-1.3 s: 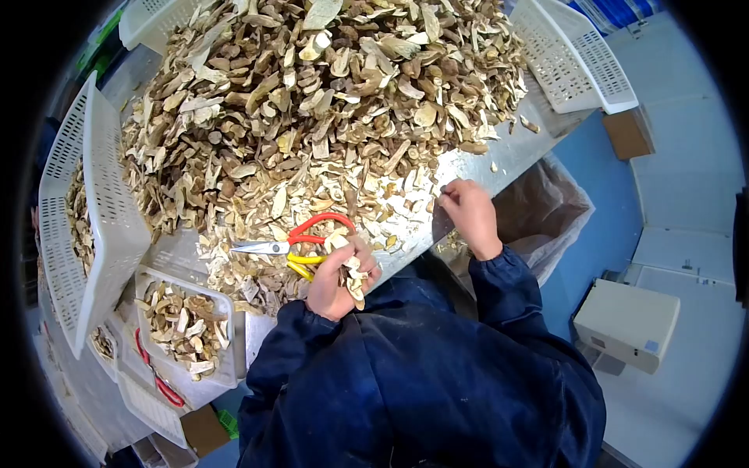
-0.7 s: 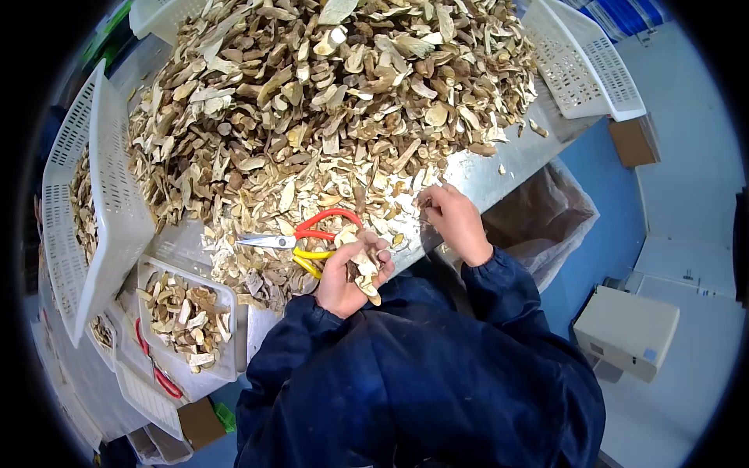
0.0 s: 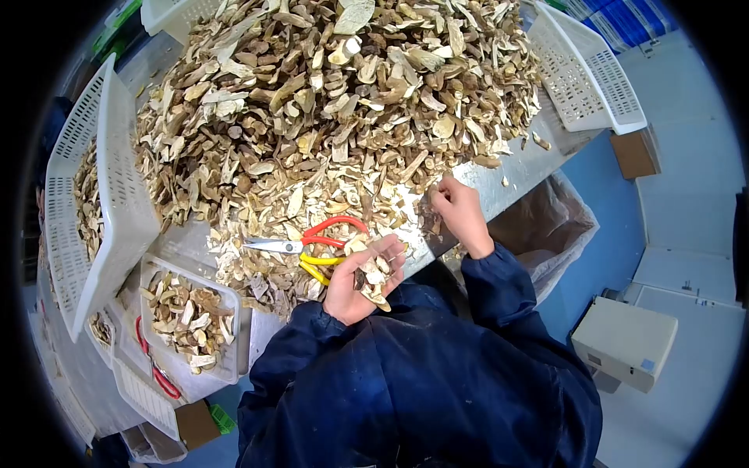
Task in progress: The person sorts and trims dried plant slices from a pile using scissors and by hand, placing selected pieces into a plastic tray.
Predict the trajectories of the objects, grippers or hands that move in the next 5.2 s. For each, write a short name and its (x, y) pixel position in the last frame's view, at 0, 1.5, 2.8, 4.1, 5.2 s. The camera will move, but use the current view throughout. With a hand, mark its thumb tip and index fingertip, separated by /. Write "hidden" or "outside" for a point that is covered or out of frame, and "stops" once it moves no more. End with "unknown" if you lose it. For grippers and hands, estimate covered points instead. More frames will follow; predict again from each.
scissors with red and yellow handles: (304, 247) (304, 247) (304, 247) (351, 260) (454, 257)
handful of dried slices: (373, 273) (377, 275) (155, 355) hidden hidden
left hand: (366, 249)/(389, 237) (372, 248)/(398, 236) (154, 341)/(146, 332) (282, 278)/(302, 274) (397, 209)/(393, 195)
right hand: (431, 192)/(436, 195) (433, 228)/(423, 215) (404, 188)/(393, 192) (347, 302)/(344, 243) (467, 249)/(437, 254)

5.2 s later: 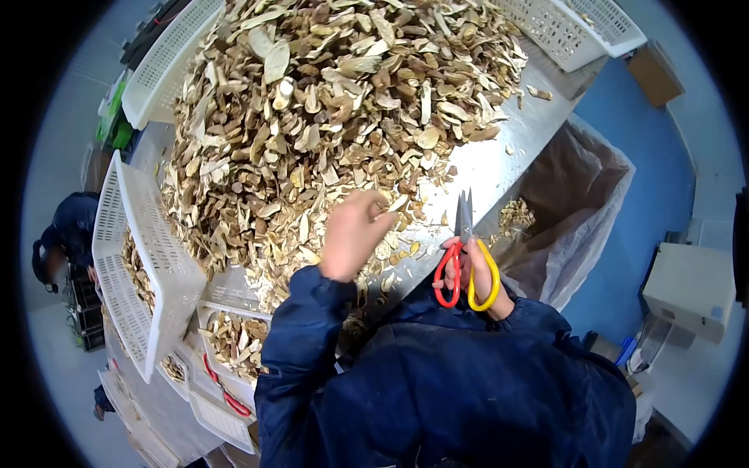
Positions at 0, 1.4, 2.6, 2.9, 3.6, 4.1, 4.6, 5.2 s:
scissors with red and yellow handles: (466, 246) (434, 248) (393, 266) (403, 266) (396, 259) (386, 283) (390, 287) (474, 193)
handful of dried slices: hidden (360, 236) (300, 265) (303, 257) (313, 236) (335, 268) (346, 278) (361, 278)
left hand: (386, 215)/(380, 203) (355, 218)/(367, 206) (279, 242)/(287, 241) (314, 190)/(301, 169) (332, 229)/(332, 215) (350, 264)/(347, 256) (343, 270)/(348, 260) (337, 260)/(367, 244)
right hand: (472, 235)/(445, 247) (421, 278)/(426, 242) (396, 293)/(400, 253) (404, 289)/(409, 251) (402, 280)/(408, 232) (396, 303)/(399, 260) (398, 304)/(411, 283) (477, 200)/(496, 194)

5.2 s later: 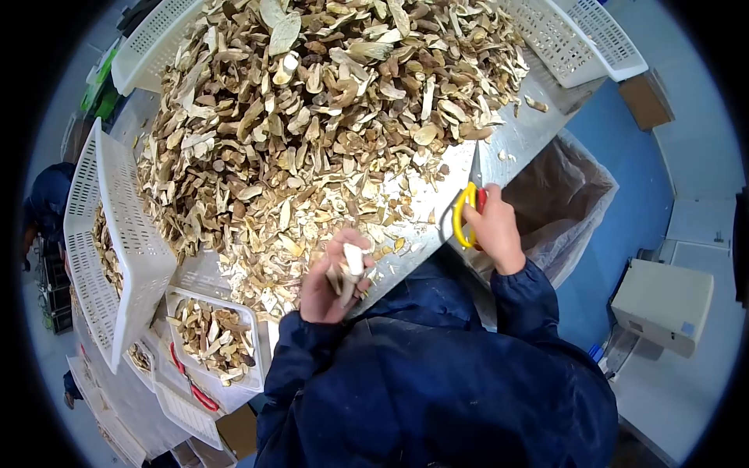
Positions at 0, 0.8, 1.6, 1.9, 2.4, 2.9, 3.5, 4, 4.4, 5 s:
scissors with red and yellow handles: (473, 194) (416, 203) stops
handful of dried slices: (349, 271) (364, 273) (350, 280) (348, 286) (344, 289) (329, 293) (334, 295) (336, 296) (334, 294) (341, 290)
left hand: (325, 251)/(356, 236) (353, 243)/(369, 230) (337, 249)/(349, 237) (337, 256)/(347, 252) (334, 262)/(346, 253) (324, 260)/(331, 247) (326, 262)/(328, 253) (325, 260)/(337, 259) (318, 259)/(331, 259) (328, 258)/(344, 258)
right hand: (468, 202)/(487, 197) (404, 202)/(407, 200) (393, 160)/(404, 155) (375, 171)/(381, 169) (364, 183)/(372, 178) (342, 269)/(345, 253) (350, 266)/(353, 266) (346, 274)/(361, 271) (360, 231)/(369, 229) (360, 239)/(373, 262)

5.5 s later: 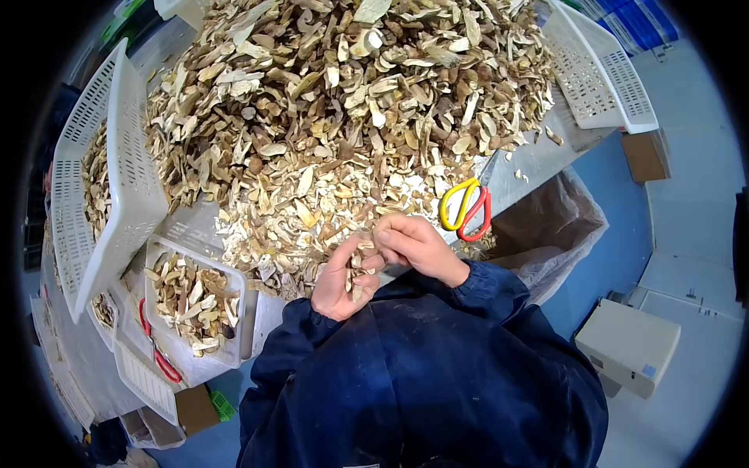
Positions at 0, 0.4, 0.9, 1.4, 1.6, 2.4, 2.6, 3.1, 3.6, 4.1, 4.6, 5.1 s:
left hand: (354, 235)/(364, 240) (358, 246)/(365, 252) (361, 229)/(382, 218) (352, 235)/(363, 238) (354, 234)/(371, 227) (373, 250)/(386, 247) (364, 244)/(383, 238) (362, 244)/(372, 236) (343, 241)/(351, 246) (345, 237)/(369, 225) (344, 236)/(363, 223) (337, 233)/(354, 218)
right hand: (379, 236)/(376, 239) (430, 156)/(438, 155) (393, 207)/(387, 217) (419, 153)/(428, 151) (425, 168)/(423, 169) (382, 248)/(380, 234) (393, 223)/(396, 234) (386, 230)/(388, 254) (405, 179)/(415, 169) (418, 189)/(416, 203) (397, 202)/(398, 205) (392, 205)/(390, 193)

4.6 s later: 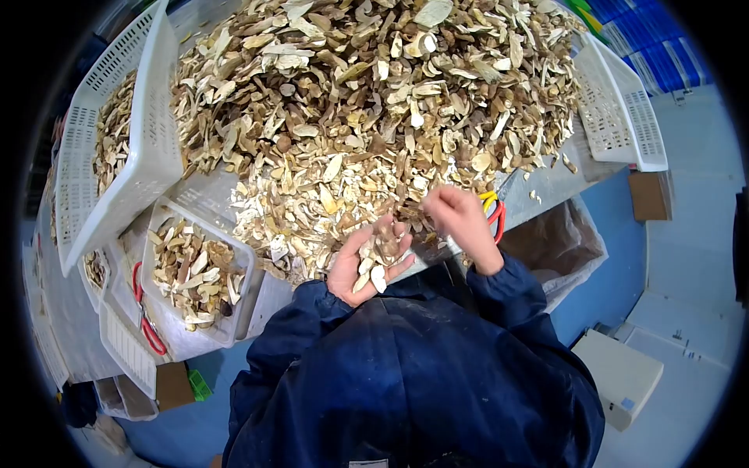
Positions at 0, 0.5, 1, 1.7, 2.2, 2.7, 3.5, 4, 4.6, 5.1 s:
handful of dried slices: (377, 260) (373, 256) (370, 259) (373, 256) (337, 255) (185, 299) hidden hidden hidden hidden
left hand: (367, 227)/(387, 217) (361, 223)/(380, 210) (355, 228)/(371, 216) (361, 225)/(381, 214) (317, 224)/(335, 209) (164, 297)/(166, 277) (160, 282)/(141, 260) (343, 244)/(347, 225) (195, 273)/(177, 263) (185, 273)/(182, 267)
right hand: (425, 201)/(424, 205) (420, 203)/(419, 192) (404, 162)/(415, 165) (411, 220)/(402, 220) (427, 199)/(422, 203) (412, 188)/(408, 194) (397, 182)/(368, 183) (366, 233)/(354, 223) (376, 212)/(370, 205) (385, 214)/(375, 209)

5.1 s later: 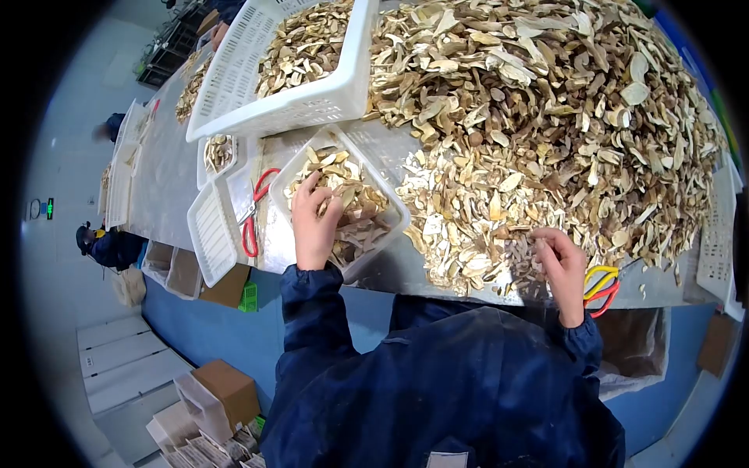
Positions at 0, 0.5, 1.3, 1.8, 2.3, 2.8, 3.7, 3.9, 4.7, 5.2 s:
small handful of dried slices: hidden hidden hidden hidden (532, 279) (524, 283) (537, 286) (537, 289) (529, 291) (534, 295)
left hand: (337, 201)/(335, 194) (318, 198)/(315, 194) (508, 273)/(505, 280) (531, 269)/(524, 281) (548, 266)/(550, 258) (539, 263)/(545, 269) (549, 261)/(554, 271) (550, 264)/(555, 272) (544, 268)/(549, 272) (551, 268)/(558, 274)
right hand: (542, 244)/(535, 236) (546, 243)/(540, 236) (534, 267)/(525, 271) (587, 249)/(593, 250) (553, 272)/(550, 270) (592, 233)/(599, 239) outside outside (617, 259)/(619, 268) (632, 261)/(631, 262)

